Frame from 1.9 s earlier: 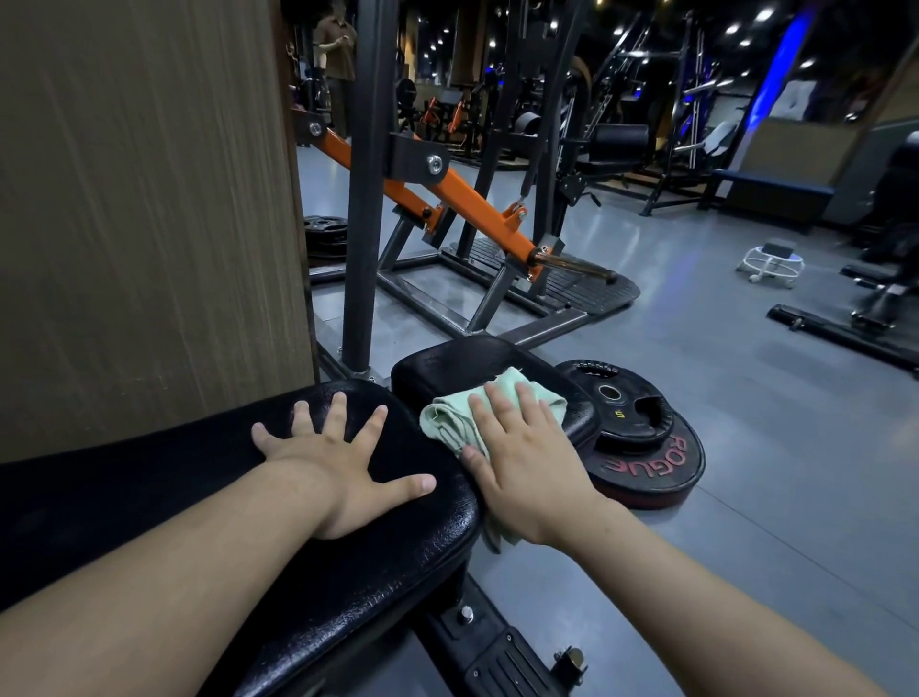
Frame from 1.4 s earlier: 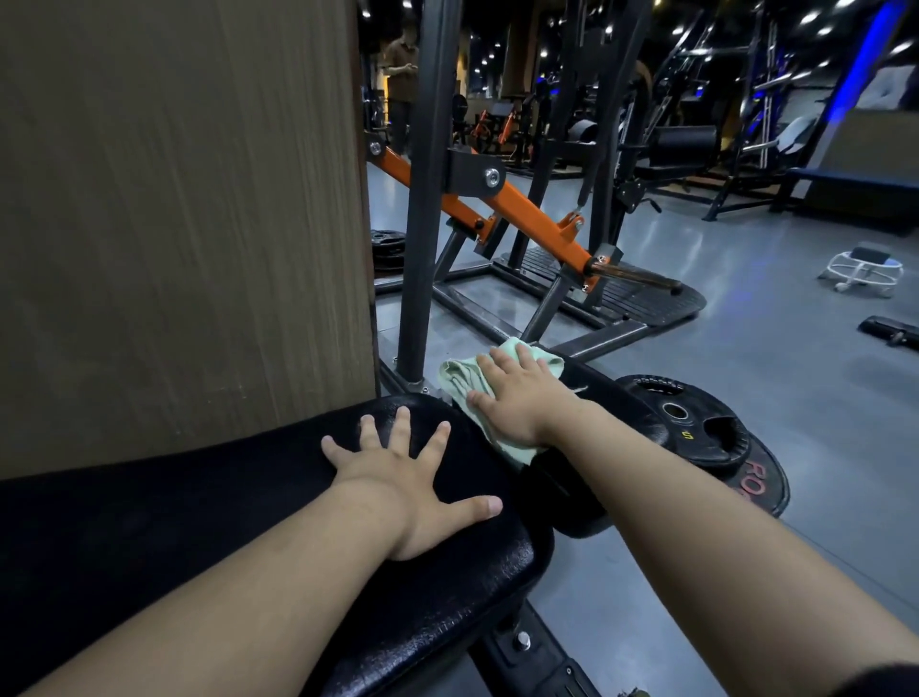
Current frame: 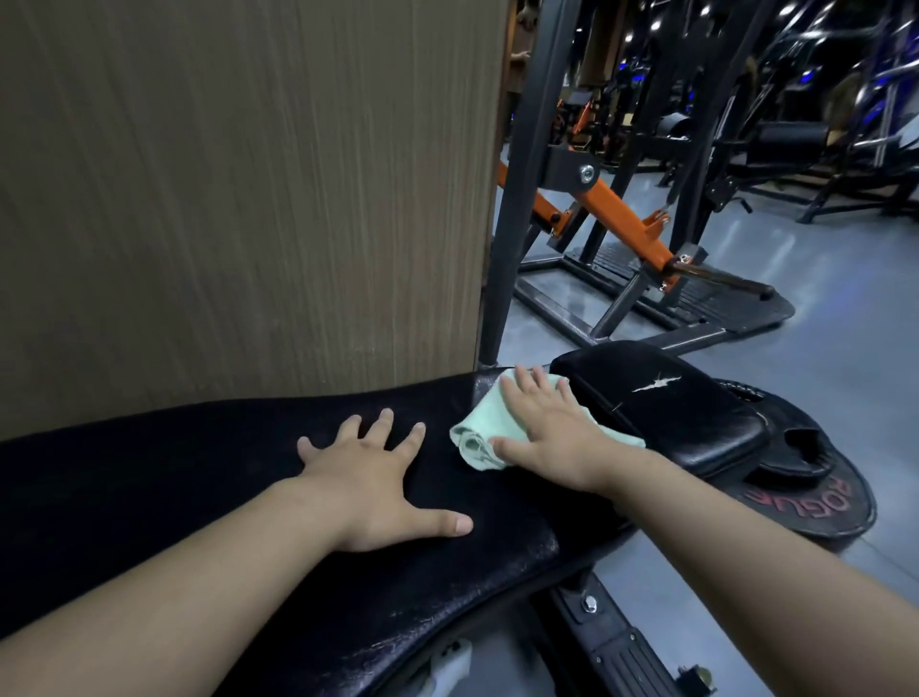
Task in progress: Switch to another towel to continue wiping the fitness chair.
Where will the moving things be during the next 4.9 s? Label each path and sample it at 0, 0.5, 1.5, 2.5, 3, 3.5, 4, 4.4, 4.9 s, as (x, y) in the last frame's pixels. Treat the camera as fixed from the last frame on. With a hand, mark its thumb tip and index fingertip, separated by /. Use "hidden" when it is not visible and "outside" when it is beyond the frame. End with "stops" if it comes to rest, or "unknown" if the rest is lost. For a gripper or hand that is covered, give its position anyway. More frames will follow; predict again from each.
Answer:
mint green towel: (517, 417) (504, 401) (458, 404) (431, 570) (383, 428) (362, 436) (302, 639) (290, 598) (289, 423)
left hand: (467, 523)/(421, 420) (465, 515)/(419, 417) (400, 516)/(352, 403) (367, 537)/(319, 436) (299, 514)/(275, 433) (269, 557)/(249, 453) (256, 556)/(239, 453) (178, 544)/(167, 459) (150, 580)/(144, 481)
right hand: (492, 438)/(502, 373) (485, 414)/(488, 365) (419, 413)/(433, 365) (384, 615)/(409, 478) (337, 445)/(362, 384) (314, 458)/(345, 391) outside/(285, 531) (190, 667)/(271, 504) (236, 438)/(279, 380)

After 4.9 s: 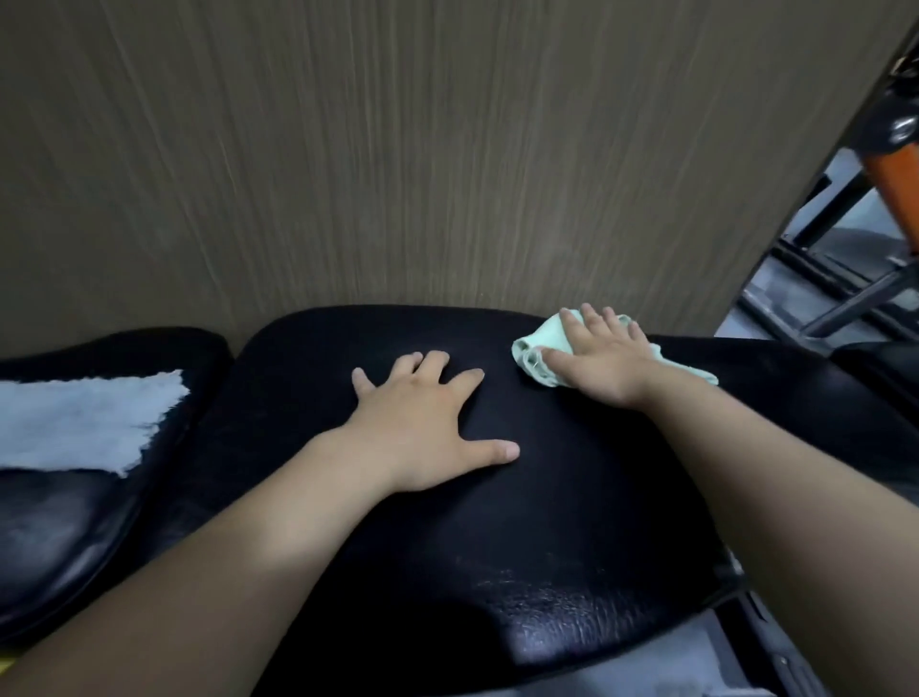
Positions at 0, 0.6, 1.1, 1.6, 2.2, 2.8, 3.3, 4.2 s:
mint green towel: (577, 348) (577, 457) (600, 523) (576, 481) (537, 351) (527, 533) (491, 448) (479, 400)
left hand: (517, 446)/(484, 366) (506, 444)/(469, 369) (461, 471)/(442, 396) (452, 476)/(436, 394) (450, 477)/(437, 396) (425, 474)/(408, 388) (359, 488)/(342, 394) (357, 483)/(343, 395)
right hand: (540, 349)/(565, 307) (537, 483)/(539, 390) (560, 504)/(593, 428) (515, 493)/(543, 400) (485, 353)/(505, 309) (468, 559)/(485, 442) (420, 451)/(458, 375) (425, 404)/(457, 340)

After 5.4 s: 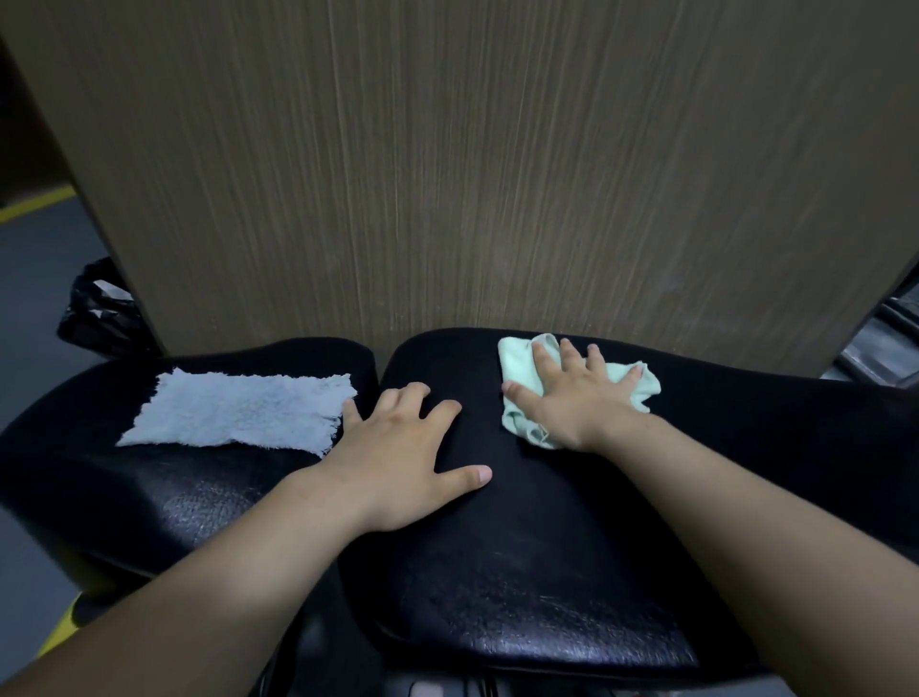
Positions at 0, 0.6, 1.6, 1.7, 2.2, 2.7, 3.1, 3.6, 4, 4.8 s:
mint green towel: (560, 388) (552, 376) (507, 397) (509, 371) (499, 377) (462, 548) (419, 447) (432, 350) (430, 347) (507, 342)
left hand: (489, 467)/(459, 401) (481, 465)/(457, 397) (362, 426)/(366, 388) (361, 425)/(369, 388) (358, 425)/(369, 391) (359, 431)/(364, 390) (334, 398)/(356, 375) (366, 404)/(365, 382) (382, 393)/(378, 372) (476, 395)/(460, 371)
right hand: (508, 381)/(539, 338) (507, 368)/(542, 332) (451, 391)/(492, 343) (455, 364)/(496, 324) (450, 376)/(482, 331) (388, 624)/(436, 531) (352, 464)/(391, 381) (380, 349)/(408, 317) (380, 345)/(396, 337) (468, 330)/(489, 332)

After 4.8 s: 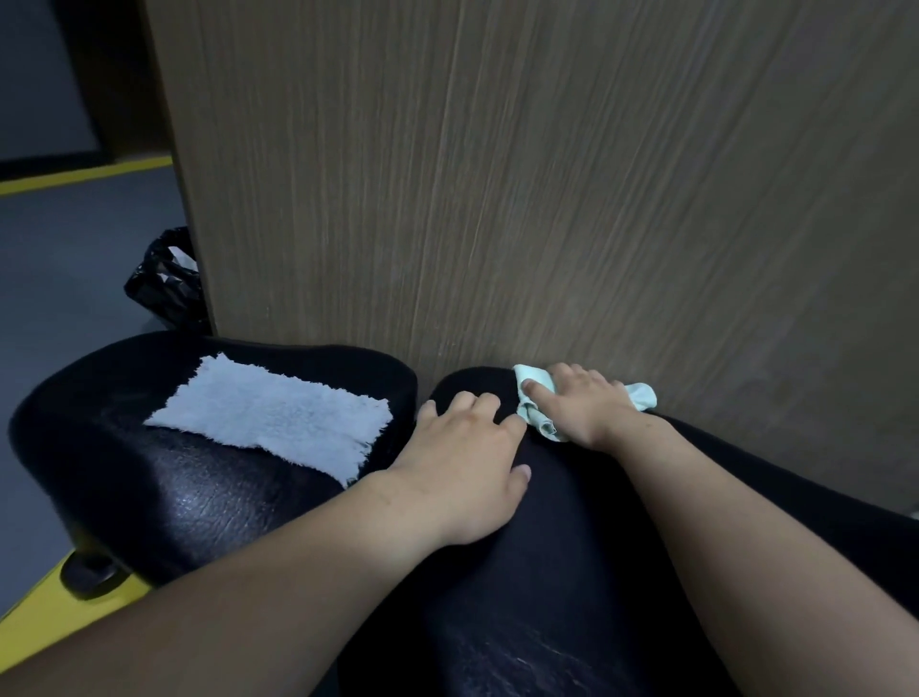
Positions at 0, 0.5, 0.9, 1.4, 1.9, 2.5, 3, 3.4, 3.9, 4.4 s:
mint green towel: (567, 400) (641, 427) (732, 468) (855, 524) outside outside outside outside outside outside
left hand: (531, 459)/(515, 425) (644, 510)/(610, 456) (794, 610)/(735, 509) (874, 640)/(801, 523) outside/(888, 560) outside outside outside outside (855, 659)/(808, 572)
right hand: (528, 379)/(548, 383) (604, 404)/(616, 399) (702, 443)/(706, 437) (819, 497)/(808, 486) (918, 524)/outside outside outside outside outside outside

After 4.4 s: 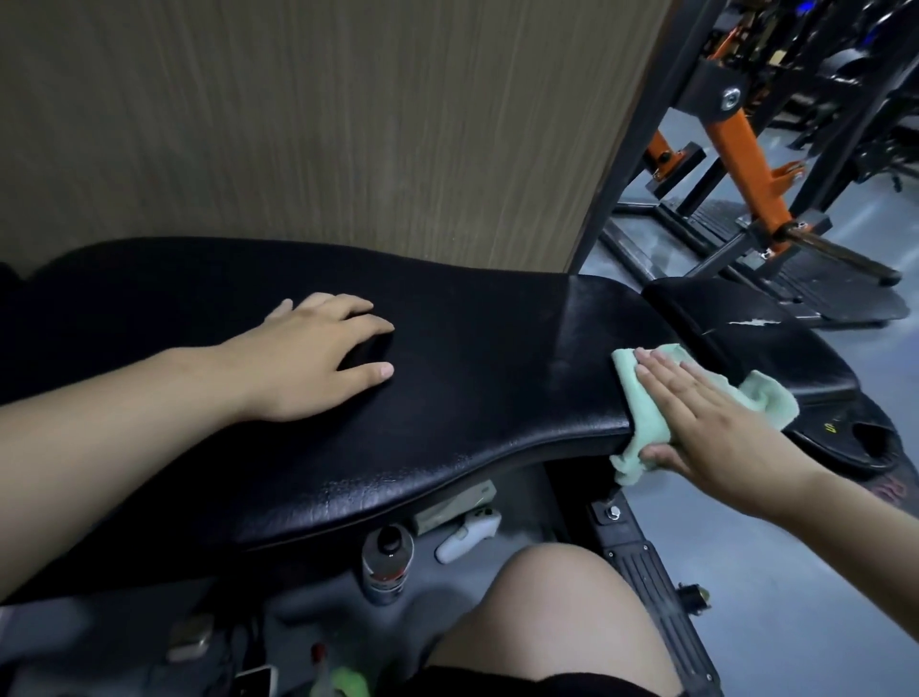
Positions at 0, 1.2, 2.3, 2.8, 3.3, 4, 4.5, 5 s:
mint green towel: (675, 405) (386, 456) (144, 478) (103, 344) (122, 389) (208, 455) stops
left hand: (391, 364)/(395, 323) (162, 397)/(182, 339) outside outside outside outside outside outside
right hand: (631, 440)/(638, 364) (250, 541)/(288, 422) outside/(42, 447) outside outside outside outside outside

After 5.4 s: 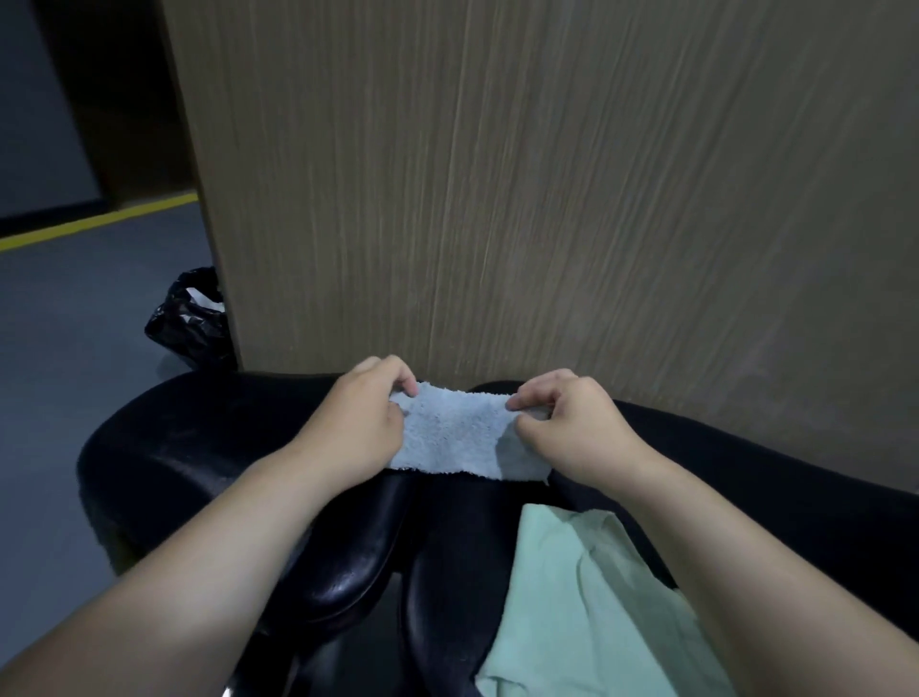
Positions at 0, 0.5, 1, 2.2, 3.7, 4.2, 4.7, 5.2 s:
mint green towel: (596, 611) (596, 611) (596, 611) (433, 552) (382, 454) (370, 399) (359, 462) (328, 455)
frayed pale blue cloth: (462, 431) (546, 445) (561, 446) stops
left hand: (387, 399)/(415, 393) (475, 414)/(496, 417) (521, 435)/(509, 380) (396, 596)/(422, 491) (322, 524)/(358, 466) (339, 433)/(344, 384) (314, 617)/(318, 440) (251, 607)/(262, 425)
right hand: (527, 415)/(504, 407) (616, 436)/(601, 429) (621, 490)/(622, 403) (434, 598)/(442, 486) (334, 494)/(358, 429) (335, 415)/(352, 367) (314, 495)/(353, 408) (278, 491)/(309, 394)

